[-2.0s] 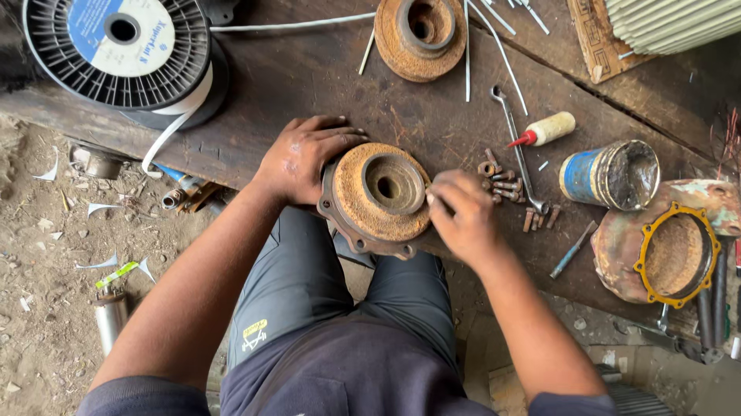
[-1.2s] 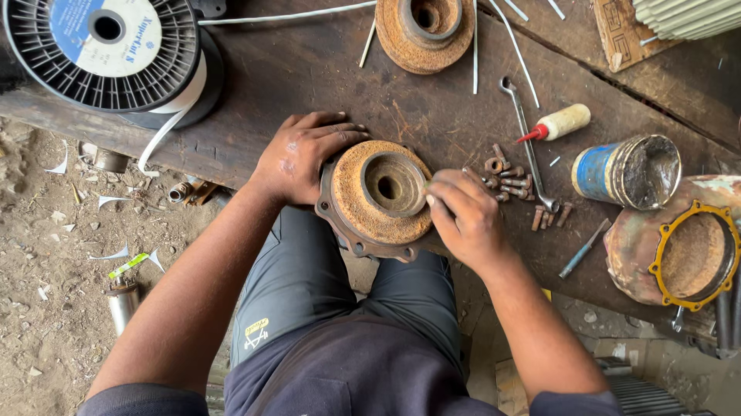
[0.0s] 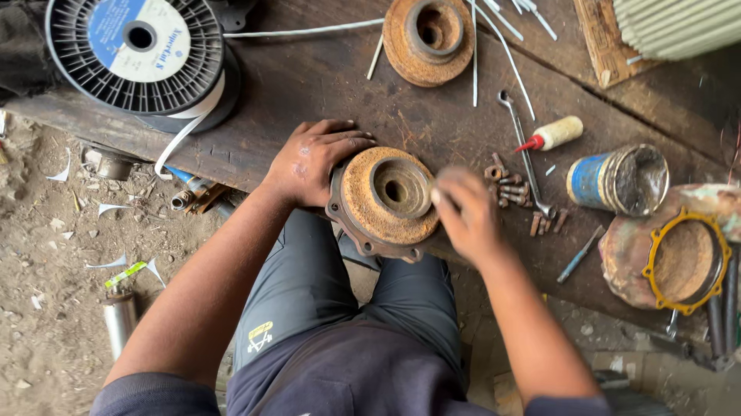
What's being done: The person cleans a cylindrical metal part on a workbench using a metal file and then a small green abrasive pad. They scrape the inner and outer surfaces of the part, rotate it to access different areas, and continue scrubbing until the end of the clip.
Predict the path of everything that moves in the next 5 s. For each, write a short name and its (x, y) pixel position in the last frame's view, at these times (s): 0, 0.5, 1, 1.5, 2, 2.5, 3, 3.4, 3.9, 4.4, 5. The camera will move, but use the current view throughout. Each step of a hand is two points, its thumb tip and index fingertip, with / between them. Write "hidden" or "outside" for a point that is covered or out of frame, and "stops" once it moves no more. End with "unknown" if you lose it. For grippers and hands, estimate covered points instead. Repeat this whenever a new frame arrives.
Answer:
small green abrasive pad: (433, 185) (434, 201) (430, 170) (435, 186) (438, 189) (430, 167) (450, 189) (434, 172) (434, 172) (433, 195) (434, 191)
left hand: (361, 198)/(375, 142) (361, 195)/(375, 139) (360, 199)/(374, 142) (360, 197)/(373, 140) (362, 195)/(374, 138) (361, 191)/(375, 141) (362, 192)/(377, 139) (363, 194)/(377, 140) (363, 194)/(376, 140) (363, 184)/(377, 136) (365, 184)/(377, 135)
right hand: (436, 194)/(437, 184) (435, 198)/(438, 190) (437, 190)/(436, 184) (438, 192)/(437, 184) (440, 190)/(441, 179) (437, 185)/(437, 181) (456, 192)/(452, 187) (442, 183)/(439, 178) stops

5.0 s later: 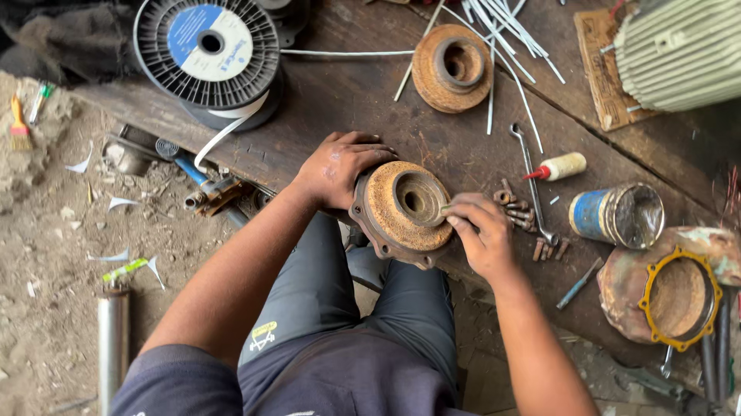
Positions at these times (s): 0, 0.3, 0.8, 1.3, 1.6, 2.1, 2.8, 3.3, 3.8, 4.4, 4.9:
small green abrasive pad: (443, 210) (442, 216) (442, 182) (450, 204) (450, 204) (445, 187) (448, 195) (450, 203) (450, 205) (448, 201) (441, 185)

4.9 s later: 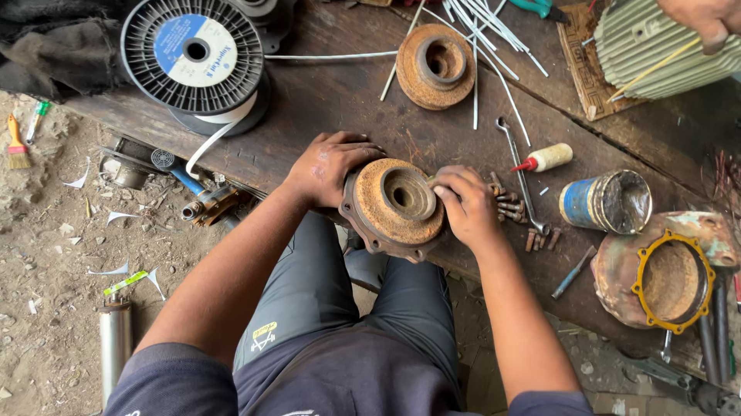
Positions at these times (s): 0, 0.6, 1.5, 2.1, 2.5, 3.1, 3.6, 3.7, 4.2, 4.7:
rusty round flanged metal part: (393, 207) (392, 208) (392, 209) (391, 210) (392, 209) (394, 210) (392, 205) (392, 203) (385, 192) (390, 188)
small green abrasive pad: (432, 181) (435, 188) (443, 204) (436, 201) (436, 204) (435, 191) (435, 189) (435, 197) (425, 186) (451, 178)
left hand: (370, 198)/(385, 153) (370, 200)/(385, 153) (367, 205)/(384, 155) (367, 202)/(383, 155) (367, 207)/(382, 153) (368, 205)/(384, 153) (371, 197)/(383, 150) (371, 196)/(385, 149) (371, 200)/(395, 138) (358, 231)/(354, 159)
right hand: (443, 195)/(439, 188) (443, 195)/(440, 189) (449, 210)/(448, 205) (442, 204)/(440, 198) (442, 200)/(439, 194) (439, 191)/(436, 184) (439, 192)/(440, 186) (439, 199)/(438, 194) (426, 183)/(428, 176) (453, 185)/(451, 179)

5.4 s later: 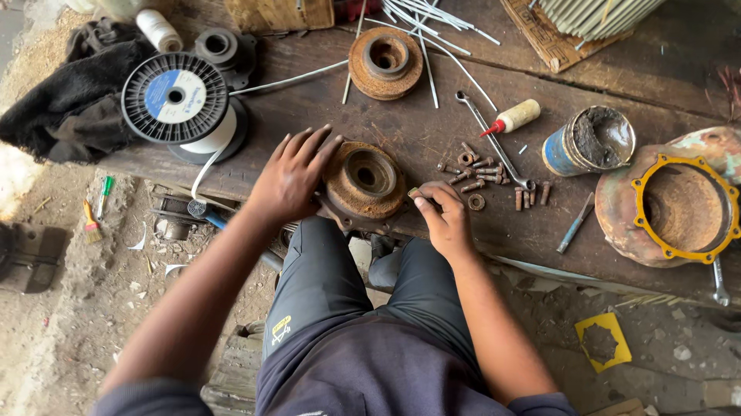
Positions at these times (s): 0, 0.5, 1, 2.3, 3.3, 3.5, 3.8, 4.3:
rusty round flanged metal part: (365, 183) (359, 180) (357, 187) (365, 194) (355, 192) (369, 204) (372, 209) (374, 217)
small green abrasive pad: (415, 193) (412, 197) (412, 182) (397, 202) (409, 172) (418, 193) (417, 192) (424, 221)
left hand: (317, 204)/(335, 138) (324, 212)/(322, 192) (317, 215)/(317, 183) (341, 195)/(341, 166) (333, 190)/(326, 164) (346, 197)/(348, 168) (351, 191)/(351, 165) (359, 193)/(350, 173)
right hand: (419, 200)/(417, 194) (416, 203)/(414, 199) (418, 192)/(414, 187) (402, 211)/(399, 201) (411, 186)/(409, 178) (422, 207)/(419, 199) (421, 201)/(418, 197) (428, 228)/(425, 223)

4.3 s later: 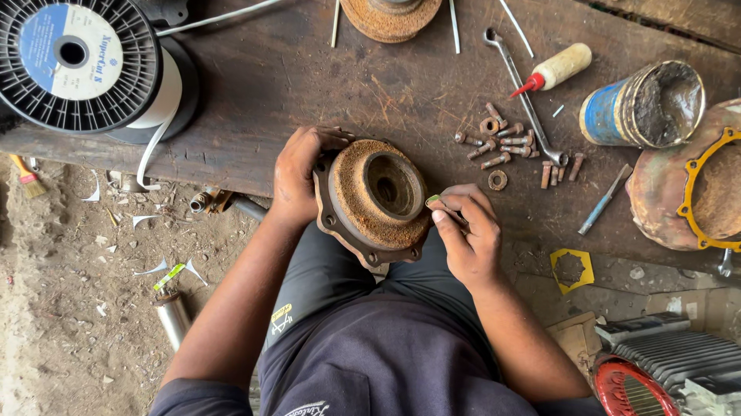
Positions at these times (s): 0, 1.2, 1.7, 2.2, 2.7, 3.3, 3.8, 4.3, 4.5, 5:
rusty round flanged metal part: (375, 199) (354, 148) (362, 148) (365, 145) (366, 144) (365, 142) (365, 137) stops
small green abrasive pad: (433, 201) (415, 170) (396, 162) (387, 171) (399, 159) (383, 164) (375, 163) stops
left hand: (356, 168)/(343, 143) (295, 156)/(308, 103) (375, 205)/(335, 89) (364, 213)/(336, 87) (365, 211)/(337, 85) (366, 206)/(336, 82) (366, 206)/(337, 83) (364, 195)/(338, 80) (360, 185)/(341, 80) (367, 197)/(339, 83)
right hand: (438, 209)/(435, 204) (419, 179)/(418, 173) (401, 170)/(398, 164) (397, 176)/(396, 167) (401, 169)/(399, 159) (390, 173)/(386, 166) (384, 173)/(382, 164) (382, 172)/(378, 162) (375, 173)/(372, 160) (374, 170)/(367, 156)

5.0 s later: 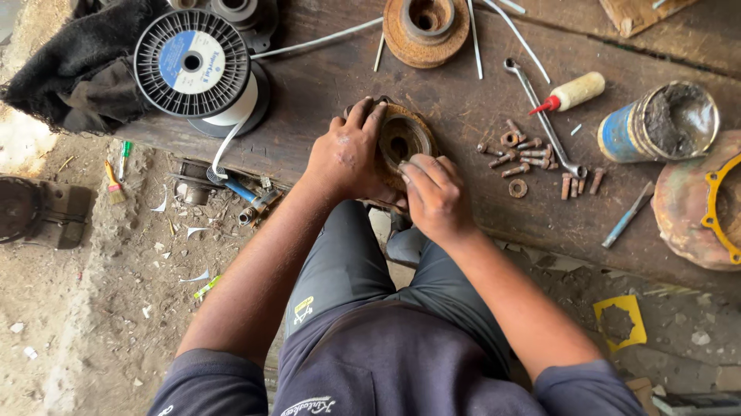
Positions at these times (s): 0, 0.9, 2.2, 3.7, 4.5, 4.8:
small green abrasive pad: (402, 166) (416, 170) (438, 157) (414, 177) (419, 172) (406, 175)
left hand: (397, 202)/(379, 102) (396, 203)/(380, 101) (368, 208)/(394, 101) (393, 198)/(392, 96) stops
right hand: (404, 175)/(398, 162) (415, 175)/(409, 164) (443, 165)/(441, 159) (421, 185)/(417, 173) (419, 183)/(415, 172) (416, 183)/(412, 172)

